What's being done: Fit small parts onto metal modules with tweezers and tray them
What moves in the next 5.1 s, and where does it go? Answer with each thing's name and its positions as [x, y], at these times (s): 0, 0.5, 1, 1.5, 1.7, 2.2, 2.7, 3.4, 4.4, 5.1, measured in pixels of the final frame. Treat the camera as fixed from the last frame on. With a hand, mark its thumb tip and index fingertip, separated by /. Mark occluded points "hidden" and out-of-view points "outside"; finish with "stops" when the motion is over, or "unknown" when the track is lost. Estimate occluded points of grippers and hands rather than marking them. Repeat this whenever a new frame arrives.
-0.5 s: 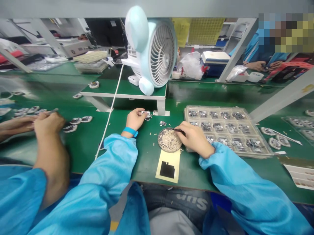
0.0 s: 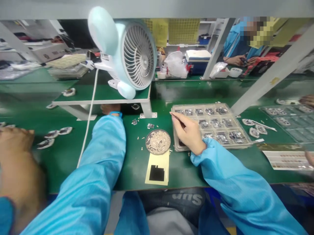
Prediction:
black tweezers: [178, 119] [180, 124] [175, 122] [176, 121] [176, 122] [174, 135] [172, 135] [191, 125] [236, 165] [229, 171]
white watch casing: hidden hidden [152, 125] [154, 135] [156, 139] [154, 137] [153, 135] [151, 130] [155, 135] [157, 134]
right hand: [174, 120]/[170, 114] [178, 116]/[174, 123] [166, 125]/[173, 125] [169, 122]/[173, 124] [168, 123]/[172, 125] [163, 138]/[163, 136] [163, 138]/[162, 136] [183, 126]/[181, 125] [232, 160]/[219, 162] [236, 159]/[218, 163]

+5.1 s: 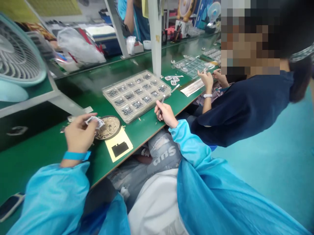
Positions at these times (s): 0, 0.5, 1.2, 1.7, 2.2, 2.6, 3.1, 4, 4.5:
black tweezers: [160, 110] [145, 117] [123, 130] [119, 119] [116, 114] [115, 116] [117, 115] [116, 104] [108, 89]
white watch casing: [95, 122] [94, 126] [106, 132] [106, 131] [105, 131] [105, 131] [105, 131] [101, 125] [91, 123]
left hand: [97, 121]/[96, 116] [97, 121]/[98, 117] [108, 127]/[111, 125] [107, 128]/[111, 124] [105, 129]/[110, 124] [106, 129]/[110, 124] [107, 132]/[110, 123] [102, 127]/[103, 117] [92, 121]/[91, 117]
right hand: [157, 99]/[155, 111] [139, 122]/[141, 121] [117, 138]/[118, 137] [116, 126]/[114, 125] [111, 122]/[108, 121] [110, 123]/[108, 122] [113, 123]/[108, 121] [113, 105]/[114, 109] [107, 94]/[108, 91]

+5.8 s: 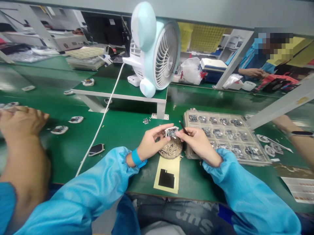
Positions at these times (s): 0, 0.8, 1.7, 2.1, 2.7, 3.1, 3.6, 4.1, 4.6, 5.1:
black tweezers: [184, 129] [185, 130] [185, 130] [185, 129] [185, 132] [183, 133] [186, 133] [180, 139] [175, 138] [181, 141]
white watch casing: [172, 132] [172, 132] [173, 132] [174, 131] [172, 133] [171, 134] [173, 135] [171, 136] [167, 137] [152, 122]
left hand: [171, 138]/[173, 125] [174, 139]/[174, 125] [174, 140]/[173, 126] [174, 138]/[175, 129] [173, 136]/[172, 131] [175, 138]/[171, 138] [171, 139]/[170, 138] [169, 140]/[170, 138] [168, 140]/[169, 139] [153, 124]/[148, 126]
right hand: [175, 134]/[178, 137] [174, 136]/[177, 130] [174, 134]/[177, 129] [175, 135]/[178, 130] [175, 135]/[176, 131] [174, 136]/[179, 139] [177, 139]/[177, 130] [177, 140]/[174, 136] [176, 140]/[173, 138] [177, 142]/[174, 139]

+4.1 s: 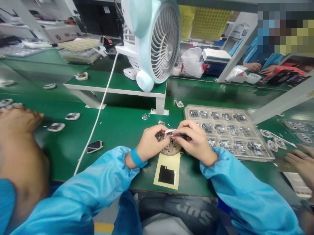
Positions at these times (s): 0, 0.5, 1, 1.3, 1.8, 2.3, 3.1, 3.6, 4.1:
black tweezers: [180, 135] [175, 134] [181, 137] [178, 135] [200, 123] [191, 134] [177, 155] [195, 139] [199, 136]
white watch casing: [170, 133] [163, 135] [144, 119] [127, 104] [119, 105] stops
white watch casing: [180, 104] [180, 104] [180, 104] [180, 104] [180, 104] [187, 108] [149, 144] [152, 146] [153, 146]
left hand: [168, 136]/[170, 135] [167, 136]/[168, 136] [152, 120]/[147, 122] [129, 103]/[129, 107] [179, 115]/[181, 111] [183, 109]/[179, 104] [171, 147]/[174, 134] [173, 150]/[173, 135] [173, 138]/[174, 135]
right hand: [176, 136]/[173, 133] [176, 137]/[173, 135] [177, 139]/[173, 136] [176, 136]/[171, 134] [195, 127]/[189, 133] [182, 141]/[182, 138] [170, 164]/[169, 162] [181, 145]/[183, 144] [184, 137]/[186, 136]

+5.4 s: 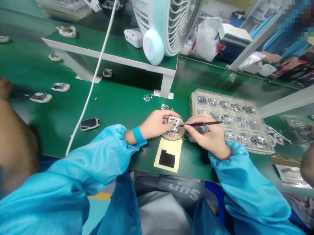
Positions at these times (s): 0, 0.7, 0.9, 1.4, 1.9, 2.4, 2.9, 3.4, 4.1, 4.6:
black tweezers: [201, 124] [212, 95] [209, 96] [209, 111] [198, 113] [197, 113] [197, 112] [196, 111] [196, 113] [194, 115]
white watch casing: [173, 123] [171, 118] [172, 120] [174, 115] [181, 113] stops
small circuit board: [202, 100] [203, 98] [203, 98] [190, 111] [179, 114] stops
left hand: [175, 125]/[181, 119] [178, 121]/[177, 114] [180, 119]/[176, 117] [175, 109]/[177, 109] [177, 122]/[182, 105] [178, 122]/[182, 106] [178, 122]/[181, 105] [179, 120]/[181, 106] [181, 120]/[180, 108] [180, 119]/[181, 114]
right hand: [186, 127]/[187, 124] [206, 97]/[207, 97] [202, 98]/[204, 99] [193, 113]/[192, 110] [183, 117]/[184, 120] [185, 116]/[186, 122] [184, 116]/[187, 123] [184, 117]/[186, 122] [182, 117]/[184, 112] [180, 118]/[183, 116]

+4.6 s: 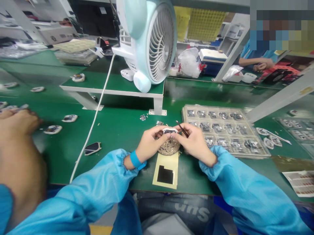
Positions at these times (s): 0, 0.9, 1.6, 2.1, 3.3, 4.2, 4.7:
black tweezers: [183, 129] [181, 133] [181, 129] [177, 134] [174, 136] [174, 134] [190, 121]
white watch casing: [170, 131] [170, 132] [166, 130] [165, 134] hidden [127, 100] [127, 100]
left hand: [172, 135]/[172, 129] [169, 135]/[171, 131] [166, 131]/[168, 129] [167, 134]/[168, 133] unknown
right hand: [170, 134]/[173, 131] [176, 135]/[174, 132] [176, 131]/[175, 130] [176, 135]/[171, 133] [173, 138]/[176, 138] [174, 137]/[172, 133] [188, 121]/[186, 120]

